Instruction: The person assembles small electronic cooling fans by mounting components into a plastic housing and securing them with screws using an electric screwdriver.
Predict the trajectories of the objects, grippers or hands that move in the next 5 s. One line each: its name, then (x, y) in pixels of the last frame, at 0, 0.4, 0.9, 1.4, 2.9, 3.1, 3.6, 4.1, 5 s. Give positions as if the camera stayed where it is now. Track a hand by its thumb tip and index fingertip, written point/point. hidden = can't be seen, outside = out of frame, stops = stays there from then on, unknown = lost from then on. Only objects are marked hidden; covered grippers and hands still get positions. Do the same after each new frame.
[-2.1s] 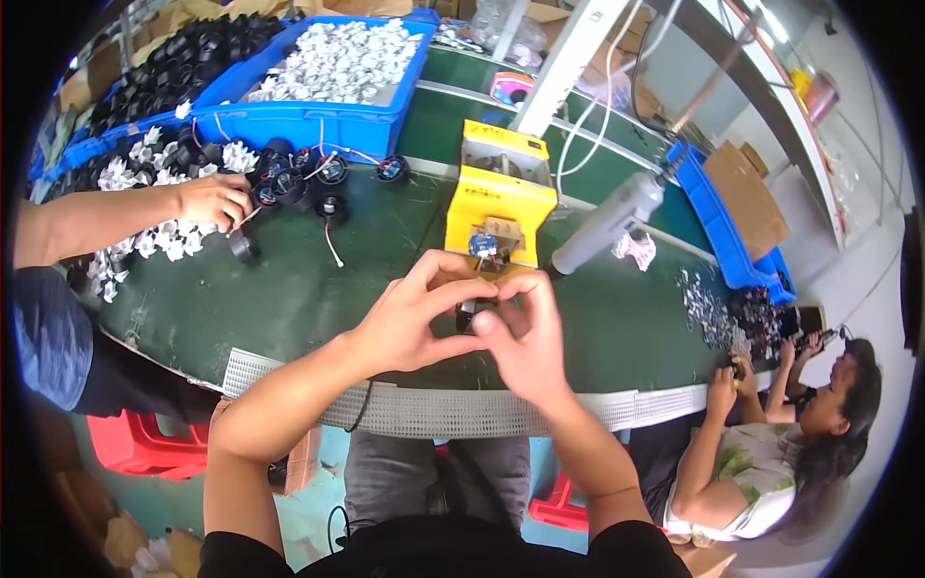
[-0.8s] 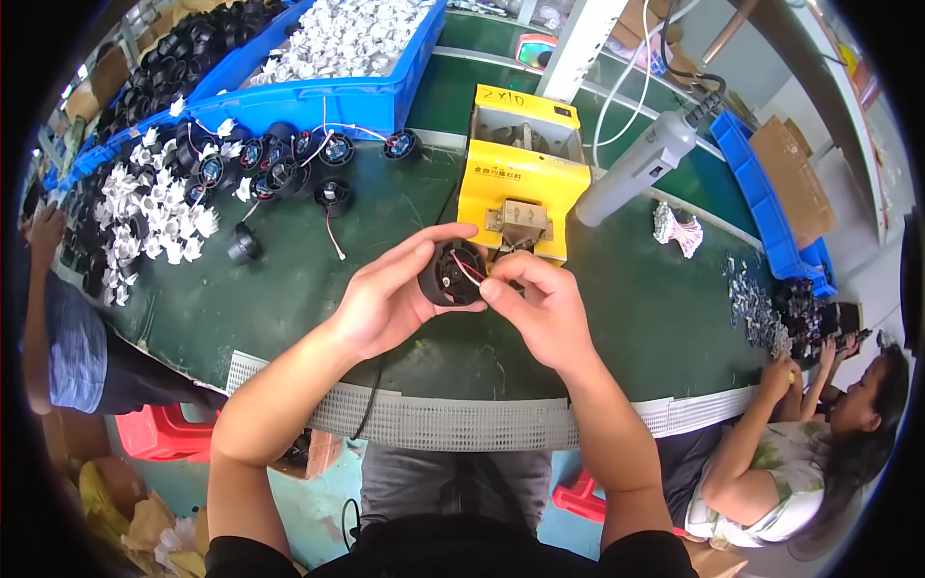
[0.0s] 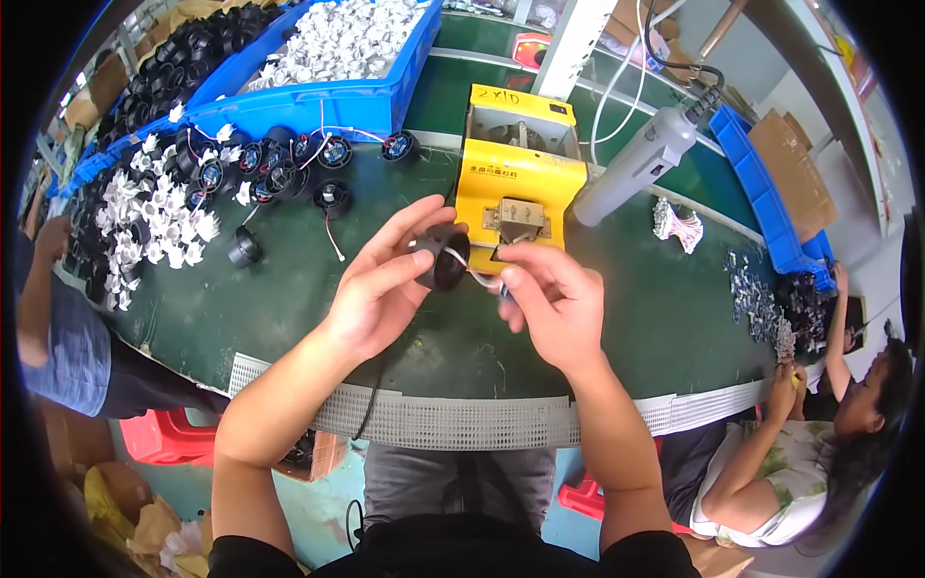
grey electric screwdriver: (633, 166) (633, 166) (633, 166) (633, 166) (634, 215) (604, 230) (592, 228) (607, 238) (553, 226)
black fan housing with wired board: (441, 257) (459, 284) (450, 280) (453, 286) (477, 305) (477, 305) (478, 306) (483, 304) (433, 288)
left hand: (422, 249)/(444, 202) (425, 279)/(476, 229) (433, 289)/(475, 240) (439, 292)/(482, 238) (479, 298)/(493, 287) (477, 298)/(493, 287) (479, 299)/(496, 289) (479, 298)/(496, 288) (433, 278)/(445, 264)
right hand: (501, 276)/(500, 259) (474, 289)/(467, 262) (464, 290)/(469, 267) (459, 292)/(478, 258) (532, 217)/(582, 175) (506, 242)/(555, 194) (502, 246)/(541, 199) (515, 246)/(557, 198) (497, 294)/(545, 223)

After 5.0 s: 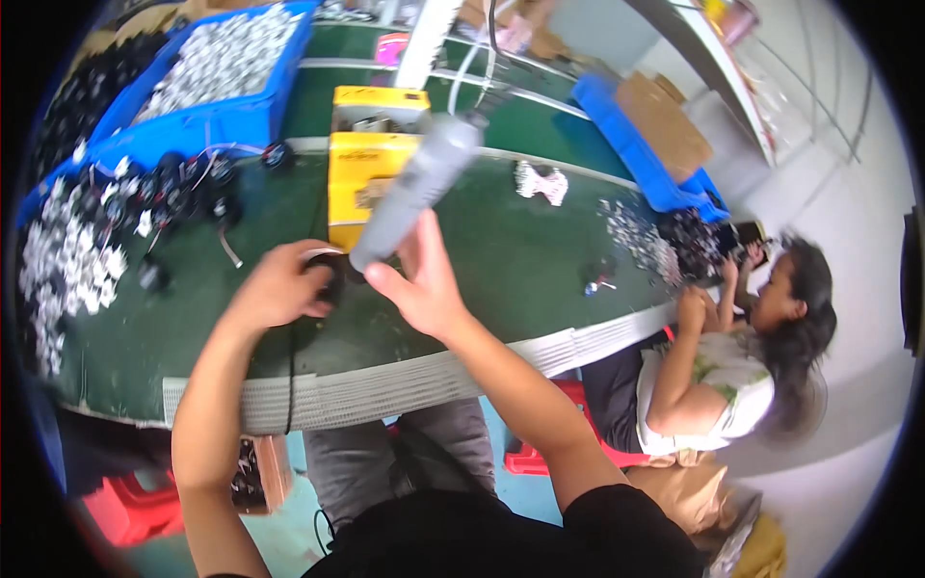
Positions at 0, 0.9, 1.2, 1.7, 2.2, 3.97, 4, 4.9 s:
grey electric screwdriver: (415, 191) (484, 128) stops
black fan housing with wired board: (324, 277) (175, 238) stops
black fan housing with wired board: (603, 270) (347, 300) (334, 275) (340, 293) (345, 283) (351, 252) (350, 252) (369, 279)
left hand: (322, 267)/(330, 254) (327, 279)/(367, 258) (321, 269)/(347, 232) (337, 306)/(357, 255) (341, 294)/(355, 247) (332, 254)/(344, 217) (333, 255)/(345, 215) (369, 280)/(379, 252)
right hand: (378, 261)/(411, 193) (370, 328)/(367, 259) (369, 266)/(379, 227) (363, 288)/(363, 255) (374, 266)/(368, 251) (388, 271)/(392, 245) (386, 270)/(388, 244) (440, 207)/(487, 181)

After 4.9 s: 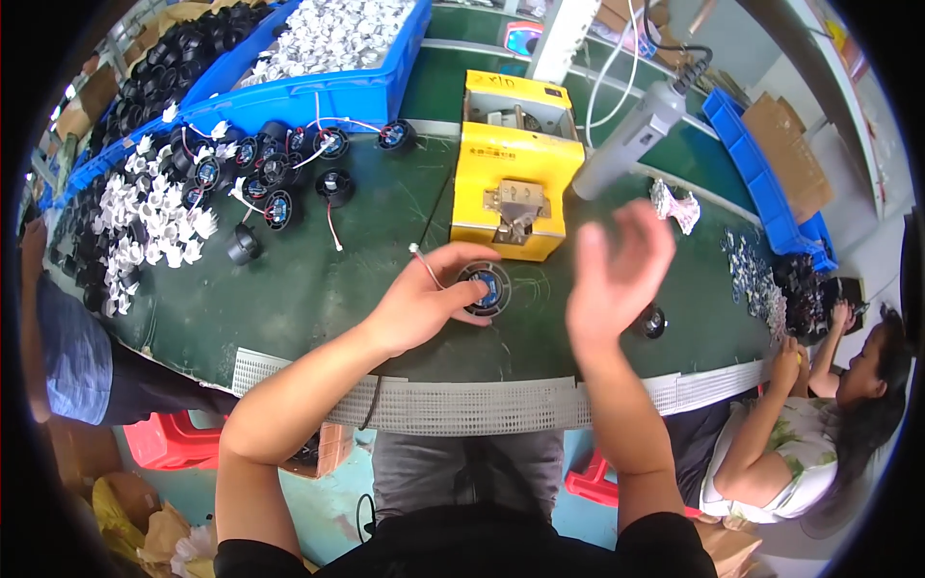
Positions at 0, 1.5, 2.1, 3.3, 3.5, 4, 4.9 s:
grey electric screwdriver: (630, 140) (592, 219) (584, 220) (627, 150) stops
black fan housing with wired board: (484, 288) (479, 299) (480, 296) (316, 239) stops
black fan housing with wired board: (652, 321) (652, 321) (652, 321) (528, 303) (508, 292) (487, 294) (490, 294)
left hand: (485, 289)/(499, 259) (482, 291)/(497, 281) (484, 291)/(496, 280) (514, 354)/(526, 280) (498, 337)/(513, 268) (487, 337)/(496, 266) (473, 269)/(483, 260)
right hand: (573, 223)/(627, 202) (513, 228)/(544, 185) (491, 251)/(518, 205) (519, 319)/(558, 252) (511, 305)/(514, 263) (499, 312)/(507, 293) (499, 286)/(512, 292)

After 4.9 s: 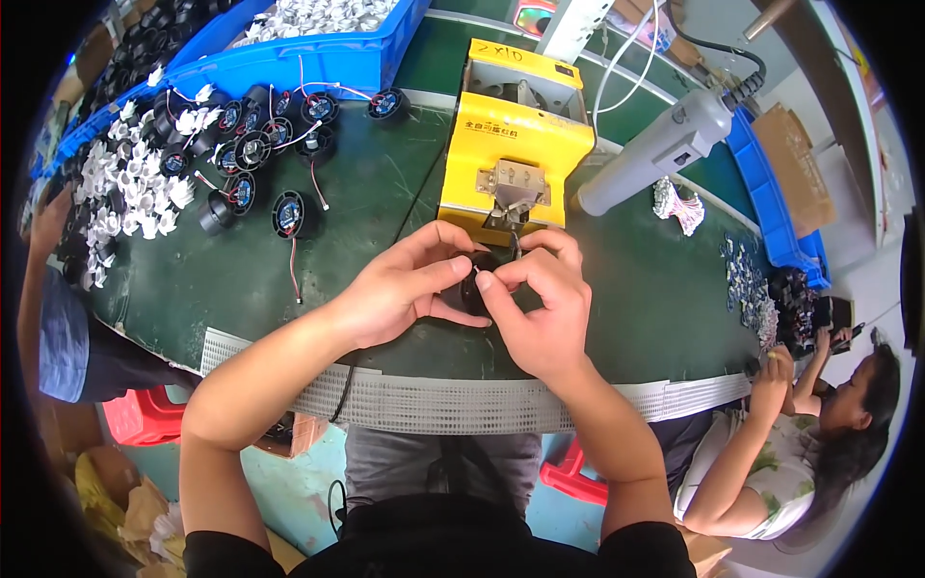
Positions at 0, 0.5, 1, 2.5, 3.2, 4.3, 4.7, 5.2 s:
grey electric screwdriver: (653, 153) (653, 153) (653, 153) (653, 153) (670, 130) (627, 187) (605, 189) (598, 190)
black fan housing with wired board: (477, 283) (472, 278) (457, 266) (481, 272) (463, 277) (455, 272) stops
left hand: (461, 259)/(472, 248) (472, 310)/(494, 246) (428, 233)/(469, 221) (484, 282)/(502, 223) (474, 270)/(494, 238) (466, 264)/(480, 251) stops
right hand: (488, 278)/(502, 286) (487, 288)/(504, 290) (488, 312)/(515, 237) (486, 272)/(510, 246) (609, 165)/(652, 139) (531, 188)/(569, 145) (504, 197)/(543, 153) unknown

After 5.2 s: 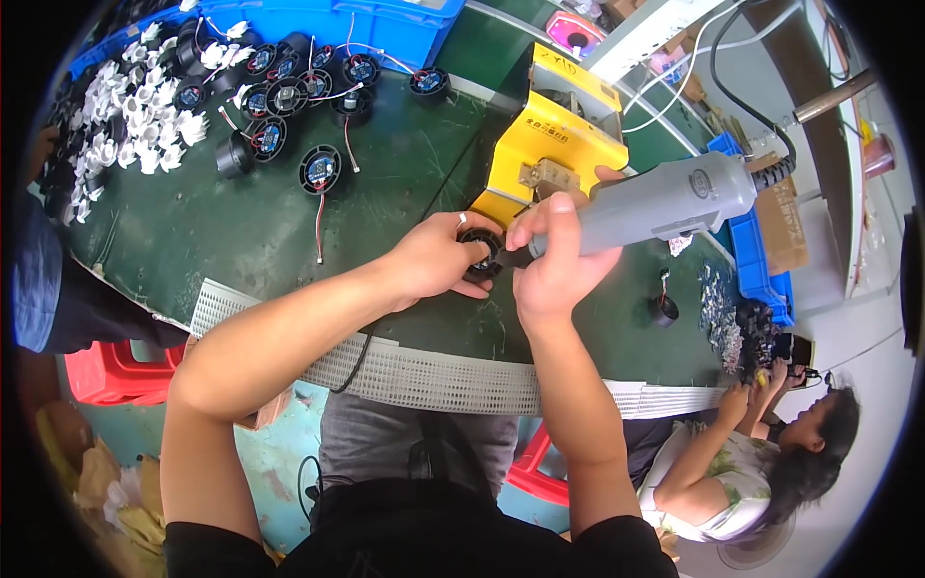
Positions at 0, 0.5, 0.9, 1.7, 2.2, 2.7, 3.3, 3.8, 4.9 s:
grey electric screwdriver: (637, 202) (629, 201) (687, 147) (687, 147) (687, 147) (687, 147) (687, 147) (687, 147) (677, 147)
black fan housing with wired board: (480, 253) (477, 252) (400, 201) (337, 128) stops
black fan housing with wired board: (663, 309) (663, 309) (663, 309) (513, 320) (507, 286) (488, 258) (494, 247) (505, 256) (483, 273)
left hand: (487, 247)/(497, 241) (490, 244)/(499, 239) (397, 193)/(409, 171) (521, 361)/(569, 311) (512, 321)/(547, 266) (494, 217)/(525, 233) (498, 217)/(527, 215) (510, 244)/(538, 221) (489, 268)/(501, 254)

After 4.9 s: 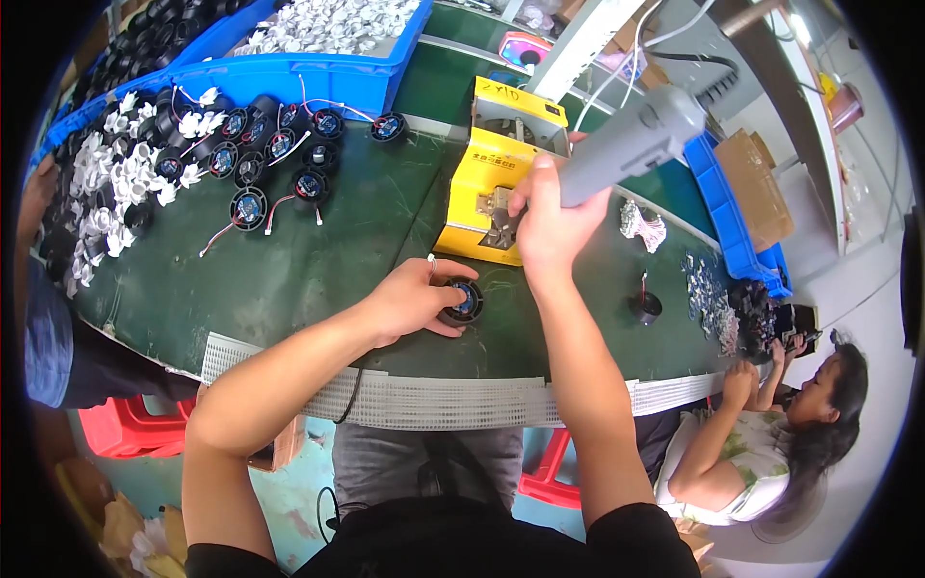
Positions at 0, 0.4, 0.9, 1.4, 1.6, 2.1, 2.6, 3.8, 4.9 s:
grey electric screwdriver: (619, 153) (613, 149) (613, 236) (603, 241) (599, 242) (577, 241) (626, 184) stops
black fan housing with wired board: (461, 301) (459, 302) (458, 301) (455, 301) (457, 300) (457, 300) hidden (274, 116) (274, 116)
black fan housing with wired board: (646, 306) (646, 306) (646, 306) (646, 306) (646, 306) (646, 306) hidden (483, 266) (459, 292)
left hand: (464, 295)/(474, 281) (465, 296)/(477, 282) (465, 292)/(477, 282) (463, 298)/(474, 283) (466, 297)/(475, 284) (468, 294)/(473, 282) (330, 190)/(329, 136) (478, 280)/(494, 224) (460, 251)/(489, 260)
right hand: (548, 157)/(570, 140) (538, 155)/(565, 132) (526, 237)/(561, 193) (513, 248)/(545, 200) (512, 248)/(543, 202) (492, 250)/(524, 210) (612, 282)/(647, 262) (532, 289)/(521, 285) (477, 303)/(482, 305)

